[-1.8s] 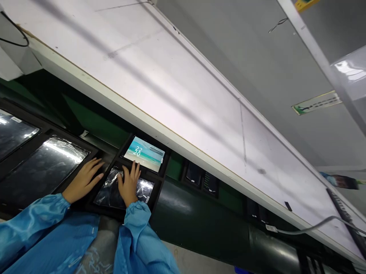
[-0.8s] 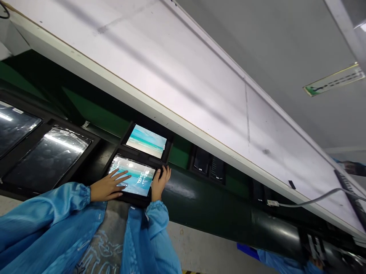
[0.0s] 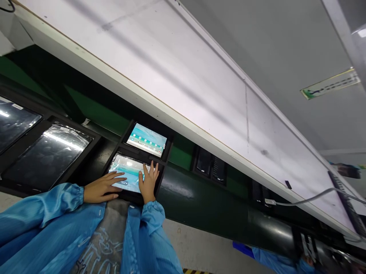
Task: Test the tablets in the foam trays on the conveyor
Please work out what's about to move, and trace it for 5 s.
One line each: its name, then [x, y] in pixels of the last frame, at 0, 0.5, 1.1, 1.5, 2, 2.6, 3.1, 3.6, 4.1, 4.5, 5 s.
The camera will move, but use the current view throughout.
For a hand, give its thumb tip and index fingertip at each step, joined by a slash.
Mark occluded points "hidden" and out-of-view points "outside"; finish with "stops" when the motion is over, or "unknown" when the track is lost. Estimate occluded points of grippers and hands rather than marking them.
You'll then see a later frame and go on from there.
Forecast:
black tablet with screen film: [132, 174] [132, 174] [129, 177] [130, 182] [130, 188] [131, 180] [130, 175] stops
left hand: [116, 195]/[123, 193] [113, 176]/[118, 171] [129, 158]/[126, 156] [126, 165]/[125, 164] [115, 180]/[119, 179] [121, 166]/[124, 163] [125, 154]/[127, 151] [104, 186]/[111, 185] [129, 164]/[133, 165] [108, 167]/[113, 159] [119, 159]/[124, 154]
right hand: [141, 171]/[143, 164] [139, 199]/[136, 193] [147, 172]/[146, 166] [153, 160]/[152, 154] [145, 140]/[142, 136] [166, 146]/[167, 141] [155, 146]/[153, 141] [155, 171]/[156, 165] [157, 161]/[157, 156] [163, 155]/[165, 150] [162, 157]/[172, 152]

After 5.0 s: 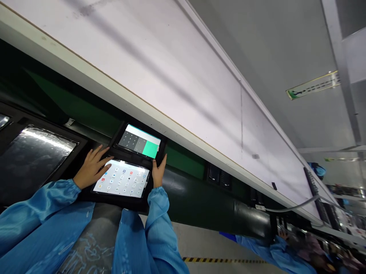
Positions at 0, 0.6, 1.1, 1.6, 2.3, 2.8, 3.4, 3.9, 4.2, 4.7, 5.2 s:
left hand: [109, 165]/[115, 158] [109, 166]/[112, 153] [118, 140]/[114, 130] [129, 133]/[121, 122] [128, 130]/[122, 120] [127, 129]/[121, 121] [107, 159]/[105, 150] [102, 170]/[101, 159] [105, 171]/[102, 159] [110, 170]/[102, 157] [102, 164]/[101, 154]
right hand: [155, 159]/[166, 154] [157, 160]/[167, 156] [156, 151]/[167, 147] [156, 151]/[167, 147] [157, 151]/[166, 146] [156, 151]/[165, 146] [149, 176]/[160, 169] [141, 187]/[157, 177] stops

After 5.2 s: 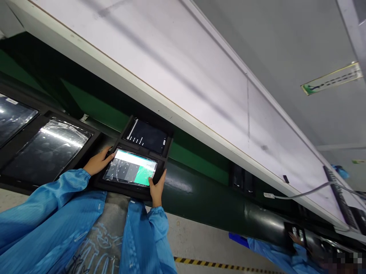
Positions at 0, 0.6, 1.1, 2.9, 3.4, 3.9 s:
black foam tray with tablets: [141, 151] [141, 151] [141, 151] [143, 155] [182, 190] [205, 166]
black tablet with screen film: [130, 169] [130, 169] [130, 169] [135, 173] [176, 188] [200, 161]
left hand: [114, 154]/[112, 147] [125, 147]/[129, 141] [130, 145]/[134, 140] [118, 156]/[121, 155] [161, 158]/[159, 160] [122, 134]/[121, 137]
right hand: [151, 177]/[166, 169] [155, 177]/[163, 171] [134, 178]/[132, 170] [168, 180]/[163, 179] [175, 200]/[175, 200] [197, 163]/[197, 162]

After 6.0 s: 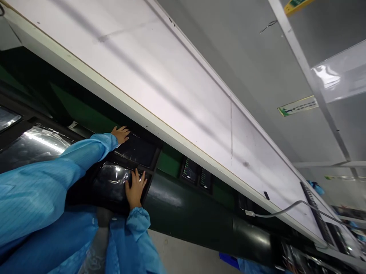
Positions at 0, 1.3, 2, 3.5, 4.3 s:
left hand: [129, 141]/[130, 134] [124, 137]/[126, 131] [120, 138]/[120, 130] [133, 137]/[132, 132] [120, 150]/[125, 146]
right hand: [126, 182]/[130, 172] [120, 168]/[121, 161] [146, 167]/[147, 154] [147, 166]/[148, 157] [124, 178]/[125, 171]

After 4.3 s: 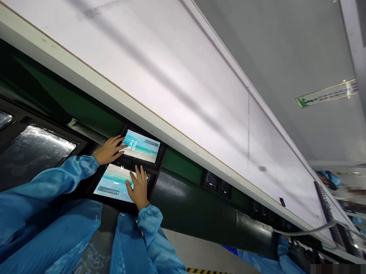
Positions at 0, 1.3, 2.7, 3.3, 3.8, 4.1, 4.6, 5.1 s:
black tablet with screen film: [121, 183] [121, 183] [121, 183] [121, 183] [121, 183] [120, 185] [118, 190] [122, 197]
left hand: [123, 151]/[128, 146] [106, 169]/[111, 158] [140, 145]/[142, 143] [110, 159]/[114, 151] [109, 170]/[115, 162] [117, 171]/[121, 165] [123, 172]/[120, 170] [114, 189]/[115, 185]
right hand: [128, 181]/[129, 172] [139, 186]/[145, 178] [142, 191]/[140, 186] [135, 188]/[135, 180] [138, 182]/[138, 175] [142, 178]/[143, 173] [144, 174]/[141, 175] [146, 152]/[145, 147]

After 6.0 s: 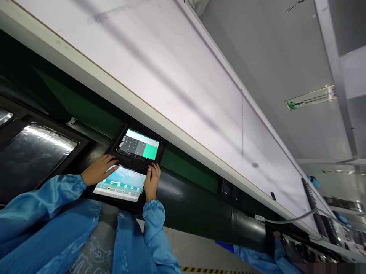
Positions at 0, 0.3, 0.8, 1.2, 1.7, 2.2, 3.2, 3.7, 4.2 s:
left hand: [116, 168]/[118, 162] [92, 187]/[101, 182] [101, 191]/[106, 190] [126, 180]/[130, 180] [112, 174]/[106, 154] [128, 176]/[131, 163] [129, 135]/[124, 127] stops
right hand: [151, 169]/[147, 165] [143, 170]/[140, 166] [142, 184]/[139, 179] [154, 162]/[157, 157] [158, 153]/[165, 151] stops

